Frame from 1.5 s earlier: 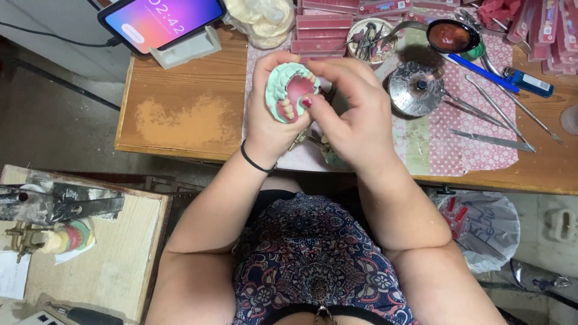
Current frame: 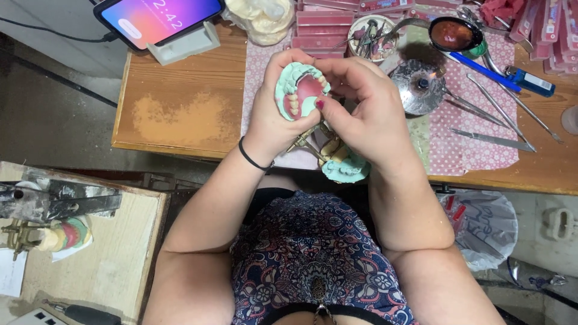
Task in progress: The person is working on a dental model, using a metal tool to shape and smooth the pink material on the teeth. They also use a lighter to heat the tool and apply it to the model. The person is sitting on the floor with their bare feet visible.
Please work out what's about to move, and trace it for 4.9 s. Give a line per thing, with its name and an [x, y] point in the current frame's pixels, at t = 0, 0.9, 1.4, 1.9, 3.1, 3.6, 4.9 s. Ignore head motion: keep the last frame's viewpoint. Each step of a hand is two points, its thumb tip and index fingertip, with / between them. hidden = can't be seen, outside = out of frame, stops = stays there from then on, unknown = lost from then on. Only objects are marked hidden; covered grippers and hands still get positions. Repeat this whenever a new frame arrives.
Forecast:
pink partial denture: [306, 92] [309, 91] [316, 86] stops
thin metal carving tool: [501, 110] [501, 110] [507, 110] [486, 110] [398, 95] [394, 90] [401, 86]
left hand: [321, 106]/[308, 64] [328, 113]/[317, 65] [336, 115]/[329, 67] [334, 117]/[325, 65] stops
right hand: [320, 98]/[316, 68] [336, 99]/[335, 71] [528, 128]/[523, 115] [442, 112]/[445, 110] [362, 89]/[376, 90] [354, 87]/[366, 89] [365, 88]/[378, 84]

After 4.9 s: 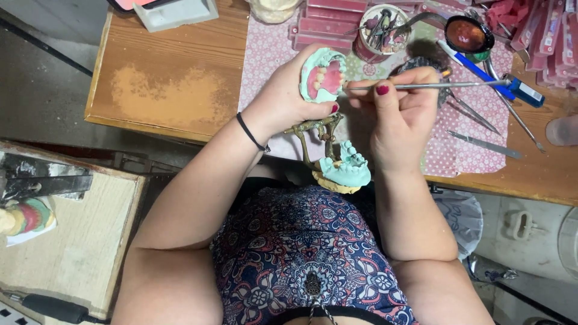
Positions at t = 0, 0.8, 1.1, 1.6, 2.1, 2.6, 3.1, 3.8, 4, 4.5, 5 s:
thin metal carving tool: [426, 86] [421, 85] [417, 85] [427, 100] [419, 91] [435, 88] [542, 102] [514, 118] stops
left hand: [335, 109]/[335, 56] [335, 111]/[334, 55] [334, 110]/[332, 54] [335, 110]/[334, 56] [332, 110]/[331, 55] [332, 111]/[334, 57] [331, 110]/[331, 68] [340, 113]/[337, 68] [338, 108]/[341, 63] [333, 112]/[337, 63] [334, 109]/[335, 67]
right hand: [380, 84]/[393, 81] [372, 81]/[383, 82] [371, 85]/[385, 86] [377, 90]/[389, 90] [368, 84]/[370, 89] [383, 77]/[401, 78] [506, 104]/[521, 101] [356, 101]/[363, 81] [347, 91]/[351, 77] [345, 89]/[350, 77] [350, 93]/[351, 80]

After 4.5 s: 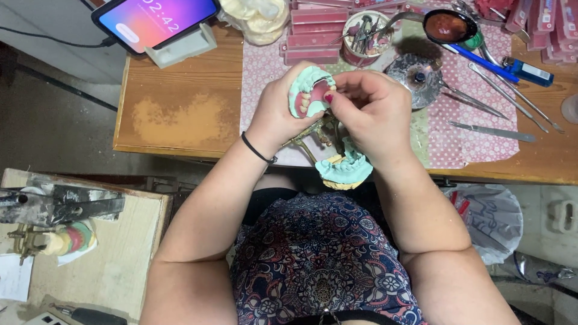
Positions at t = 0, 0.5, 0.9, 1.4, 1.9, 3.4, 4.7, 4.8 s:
brass articulator with green dental casts: [321, 129] [322, 130] [304, 108] [298, 103] [303, 103] [311, 127] [308, 122] [313, 122]
pink partial denture: [316, 94] [317, 95] [313, 94] [310, 93] [314, 93] [305, 91] [325, 91] [341, 92]
left hand: [326, 116]/[323, 71] [326, 114]/[322, 75] [323, 103]/[313, 70] [312, 97]/[304, 68] [316, 95]/[306, 69] [321, 100]/[308, 68] [311, 95]/[301, 60] [321, 99]/[309, 62]
right hand: [332, 94]/[335, 82] [337, 97]/[335, 84] [297, 123]/[317, 67] [297, 116]/[310, 71] [302, 117]/[313, 71] [315, 101]/[318, 75] [328, 102]/[343, 100] [337, 85]/[353, 80]

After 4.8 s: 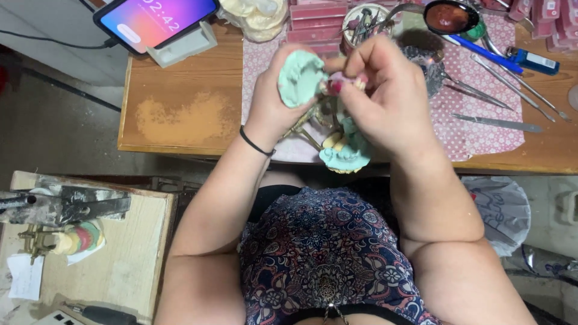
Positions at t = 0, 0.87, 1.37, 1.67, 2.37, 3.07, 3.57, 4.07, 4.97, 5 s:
brass articulator with green dental casts: [314, 116] [272, 94] [299, 139] [310, 149] [325, 144] [326, 145] [320, 144] [321, 148] [230, 81] [226, 79]
pink partial denture: [342, 83] [341, 107] hidden hidden hidden hidden hidden hidden [352, 92] [352, 92]
left hand: [322, 92]/[309, 54] [272, 71]/[242, 34] [313, 118]/[292, 71] [325, 129]/[305, 89] [305, 120]/[306, 91] [304, 126]/[304, 98] [310, 121]/[295, 96] [306, 121]/[298, 103] unknown
right hand: [338, 76]/[353, 71] [351, 101]/[343, 80] [311, 95]/[311, 84] [341, 96]/[324, 86] [336, 111]/[324, 97] [336, 114]/[332, 106] [337, 108]/[329, 101] [317, 112]/[316, 112] [329, 182]/[345, 134] [341, 181]/[362, 136]

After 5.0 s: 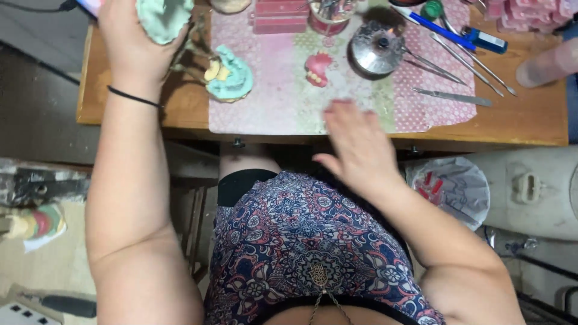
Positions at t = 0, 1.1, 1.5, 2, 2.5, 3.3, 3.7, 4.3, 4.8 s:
brass articulator with green dental casts: [191, 52] [203, 66] [199, 65] stops
pink partial denture: [317, 69] [317, 69] [317, 69] [346, 75] [378, 82] [371, 96] [362, 80] [344, 43] [344, 47]
metal wax spatula: [434, 66] [434, 66] [429, 64] [449, 78] [437, 68] [467, 83] outside [467, 57] [434, 45]
left hand: [191, 13]/outside [181, 75]/[196, 38] [301, 70]/[291, 64] [337, 72]/[336, 72] [366, 75]/[372, 76] [363, 91]/[369, 88] [353, 76]/[362, 71] [339, 39]/[348, 27] [342, 43]/[352, 28]
right hand: [309, 158]/[328, 113] [454, 70]/[450, 65] [447, 73]/[447, 73] [429, 88]/[451, 68] [388, 83]/[424, 79] [436, 99]/[458, 86] [559, 168]/[577, 172] [449, 57]/[444, 51] [444, 44]/[423, 43]

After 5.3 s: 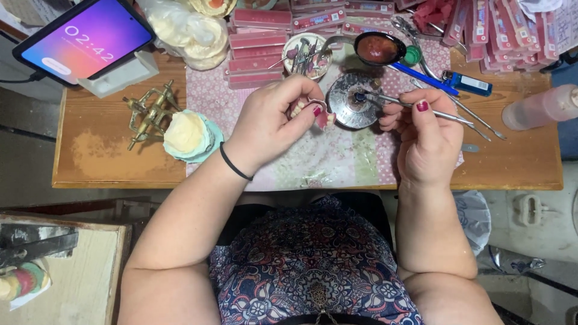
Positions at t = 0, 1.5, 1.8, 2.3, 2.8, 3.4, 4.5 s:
metal wax spatula: [415, 107] [441, 94] [441, 95] [416, 108] [414, 109] [413, 110] [394, 137]
right hand: [424, 101]/[407, 99] [444, 87]/[436, 82] [446, 89]/[439, 84] [433, 101]/[405, 97] [429, 102]/[404, 99] [427, 103]/[403, 101] [398, 138]/[381, 133]

